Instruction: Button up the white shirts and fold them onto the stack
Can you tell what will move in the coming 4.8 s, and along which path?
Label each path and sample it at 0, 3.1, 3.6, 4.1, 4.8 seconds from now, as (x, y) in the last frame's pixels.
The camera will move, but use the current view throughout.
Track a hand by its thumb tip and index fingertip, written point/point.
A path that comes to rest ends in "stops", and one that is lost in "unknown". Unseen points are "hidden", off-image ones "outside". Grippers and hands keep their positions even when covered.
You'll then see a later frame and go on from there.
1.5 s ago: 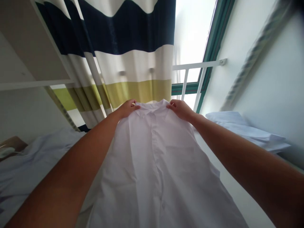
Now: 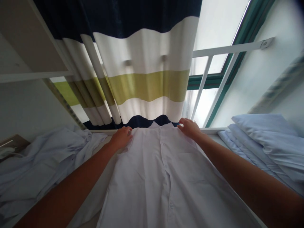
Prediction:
white long-sleeved shirt: (164, 172) outside outside outside (166, 224)
left hand: (132, 135)/(132, 132) outside unknown

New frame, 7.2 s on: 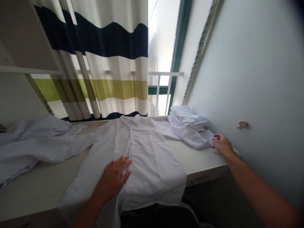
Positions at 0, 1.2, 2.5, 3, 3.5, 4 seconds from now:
white long-sleeved shirt: (134, 157) (134, 156) (135, 155) (129, 150) (128, 153) (132, 156)
right hand: (213, 139)/(213, 137) (227, 101)/(228, 99) (181, 68)/(185, 66) (117, 107)/(116, 105) (133, 117)/(136, 119) (158, 130)/(159, 127)

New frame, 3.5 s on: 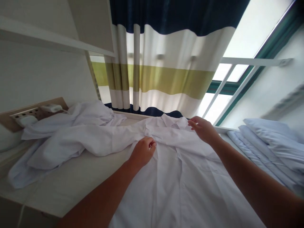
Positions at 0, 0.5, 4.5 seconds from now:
white long-sleeved shirt: (178, 174) (176, 173) (174, 168)
left hand: (154, 144)/(156, 148) (157, 129)/(151, 126) unknown
right hand: (189, 122)/(190, 124) (220, 148)/(220, 144) (211, 158)/(203, 148)

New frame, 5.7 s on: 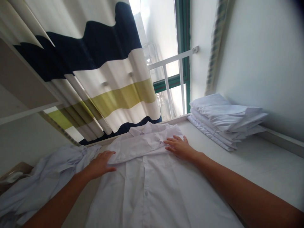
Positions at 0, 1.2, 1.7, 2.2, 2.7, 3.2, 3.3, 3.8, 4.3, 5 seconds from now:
white long-sleeved shirt: (150, 177) (148, 181) (148, 179) (148, 180) (149, 183) (146, 184) (146, 184) (143, 188) (146, 202) outside
right hand: (166, 147)/(164, 143) (179, 137)/(178, 141) (182, 137)/(182, 141) (182, 138)/(181, 141) (173, 152)/(168, 144) (161, 163)/(155, 154) (153, 187)/(145, 176) (149, 218)/(139, 188) outside outside

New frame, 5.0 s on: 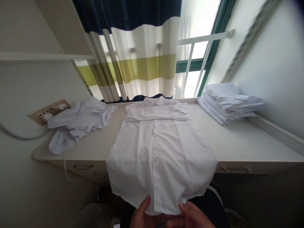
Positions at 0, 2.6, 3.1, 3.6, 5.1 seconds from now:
white long-sleeved shirt: (156, 144) hidden hidden (164, 136) (157, 129)

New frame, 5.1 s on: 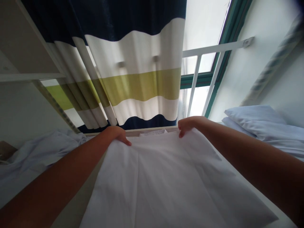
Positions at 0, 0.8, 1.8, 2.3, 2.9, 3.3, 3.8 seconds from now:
white long-sleeved shirt: (161, 177) (162, 174) (164, 176) (167, 177) (167, 178) (168, 178) (171, 181)
left hand: (132, 145)/(123, 141) (128, 146)/(131, 142) (159, 141)/(160, 128) (168, 134)/(164, 134) (169, 135)/(161, 135) (169, 132)/(159, 136) (149, 167)/(147, 158)

